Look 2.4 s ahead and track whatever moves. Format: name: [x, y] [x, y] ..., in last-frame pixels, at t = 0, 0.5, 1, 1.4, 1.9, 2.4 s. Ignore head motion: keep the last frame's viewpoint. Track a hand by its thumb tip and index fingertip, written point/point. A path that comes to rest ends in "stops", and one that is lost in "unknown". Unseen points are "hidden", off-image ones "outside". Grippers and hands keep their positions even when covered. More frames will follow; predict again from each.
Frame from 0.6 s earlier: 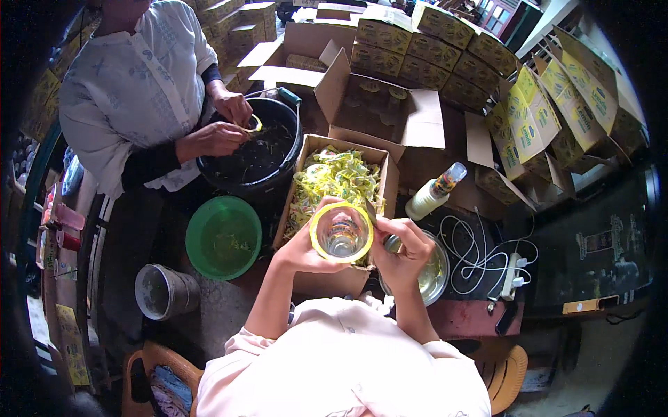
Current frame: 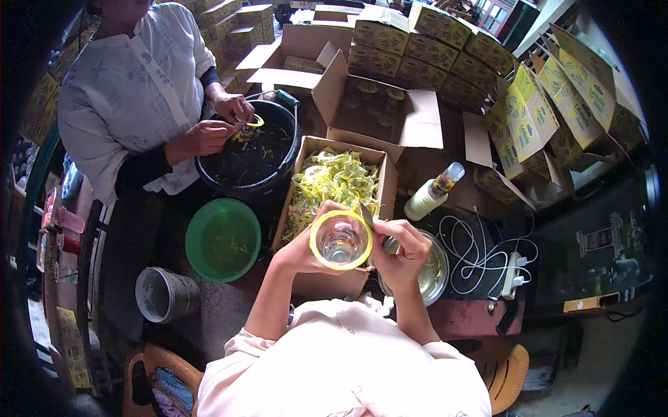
clear plastic cup with yellow rim: [340, 240] [338, 219] [343, 224] [344, 229] [342, 232] [339, 234]
left hand: [349, 273]/[355, 221] [350, 252]/[338, 190] [356, 248]/[348, 200] [352, 256]/[353, 216] [352, 260]/[353, 219] [353, 264]/[353, 223]

